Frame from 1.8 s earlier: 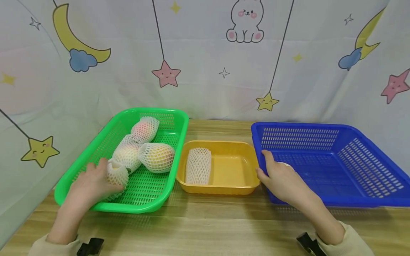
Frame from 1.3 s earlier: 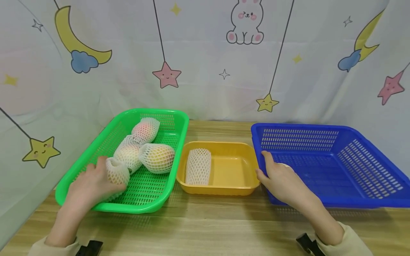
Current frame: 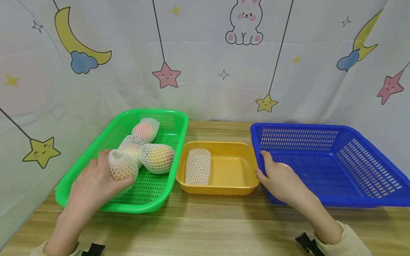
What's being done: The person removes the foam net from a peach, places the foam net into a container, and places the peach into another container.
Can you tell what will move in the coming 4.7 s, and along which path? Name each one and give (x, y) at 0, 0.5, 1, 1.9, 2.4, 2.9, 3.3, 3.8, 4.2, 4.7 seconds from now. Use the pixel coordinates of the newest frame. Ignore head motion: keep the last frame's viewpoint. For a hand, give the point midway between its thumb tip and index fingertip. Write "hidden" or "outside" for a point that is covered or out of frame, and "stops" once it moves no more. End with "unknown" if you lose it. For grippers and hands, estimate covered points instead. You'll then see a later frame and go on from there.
yellow-red peach: (123, 167) (133, 163) (145, 158) (169, 157) (178, 158) (190, 156) (195, 155) (204, 159) (209, 161) (215, 163)
white foam net: (122, 165) (133, 161) (144, 156) (168, 155) (178, 155) (188, 154) (194, 153) (203, 158) (207, 160) (213, 162)
left hand: (120, 164) (130, 159) (143, 151) (166, 151) (176, 151) (186, 149) (191, 149) (199, 153) (205, 155) (210, 158)

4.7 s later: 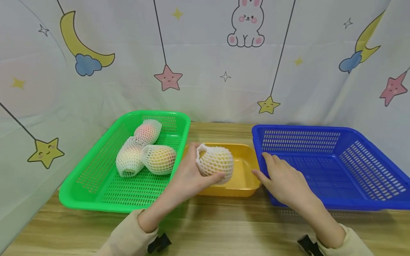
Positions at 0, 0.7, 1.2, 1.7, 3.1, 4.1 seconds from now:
yellow-red peach: (216, 164) (219, 164) (222, 165) (224, 163) (232, 169) (238, 167)
white foam net: (215, 163) (216, 164) (219, 164) (220, 163) (228, 169) (229, 167)
left hand: (211, 159) (212, 158) (215, 158) (214, 157) (223, 165) (217, 159)
right hand: (253, 160) (243, 174) (238, 178) (237, 170) (234, 175) (240, 172)

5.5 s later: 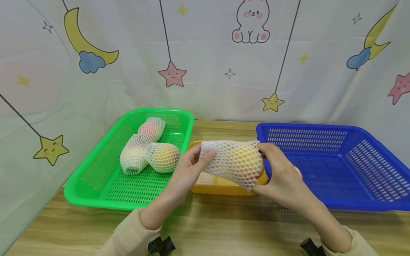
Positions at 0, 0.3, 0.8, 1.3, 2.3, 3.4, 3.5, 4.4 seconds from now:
yellow-red peach: (246, 163) (247, 162) (248, 162) (251, 161) (258, 157) (270, 157) (273, 157) (288, 166)
white foam net: (231, 161) (229, 161) (227, 159) (225, 156) (222, 155) (226, 149) (226, 148) (232, 153)
left hand: (212, 149) (210, 148) (207, 145) (206, 143) (206, 148) (208, 154) (207, 155) (217, 161)
right hand: (248, 166) (248, 165) (247, 163) (248, 162) (254, 159) (267, 157) (268, 157) (279, 167)

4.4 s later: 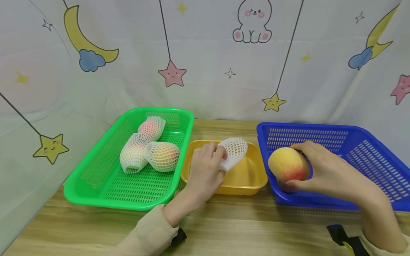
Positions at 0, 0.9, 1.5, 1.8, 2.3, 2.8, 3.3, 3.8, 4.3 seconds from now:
yellow-red peach: (288, 166) (299, 174) (315, 171) (319, 174) (318, 175) (323, 177) (323, 179) (323, 180) hidden
white foam net: (233, 153) (229, 154) (230, 156) (231, 159) (231, 161) (232, 162) (233, 162) stops
left hand: (217, 160) (223, 158) (228, 166) (237, 173) (238, 177) (239, 177) stops
right hand: (280, 167) (293, 177) (309, 176) (314, 179) (316, 181) (320, 181) stops

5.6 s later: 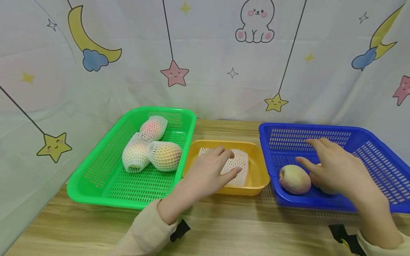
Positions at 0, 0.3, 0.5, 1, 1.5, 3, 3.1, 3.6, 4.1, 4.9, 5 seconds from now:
peach wrapped in white foam net: (165, 156) (165, 156) (165, 156) (165, 156) (165, 156) (165, 156) (165, 156) (171, 158) stops
left hand: (233, 164) (228, 159) (222, 155) (209, 147) (190, 145) (174, 150) (174, 150) (176, 151) (174, 157) stops
right hand: (295, 149) (286, 147) (282, 146) (269, 150) (261, 159) stops

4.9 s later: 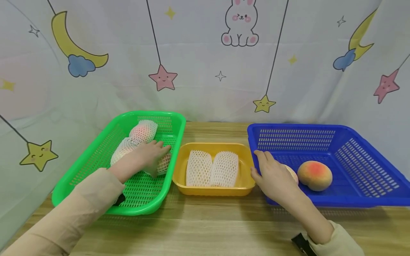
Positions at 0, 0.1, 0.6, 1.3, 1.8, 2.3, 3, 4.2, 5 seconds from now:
peach wrapped in white foam net: (160, 162) (160, 162) (160, 156) (158, 151) (163, 147) (173, 149) (193, 156) (209, 164) (215, 170)
left hand: (162, 161) (161, 161) (159, 154) (155, 151) (160, 145) (169, 147) (190, 154) (206, 163) (215, 168)

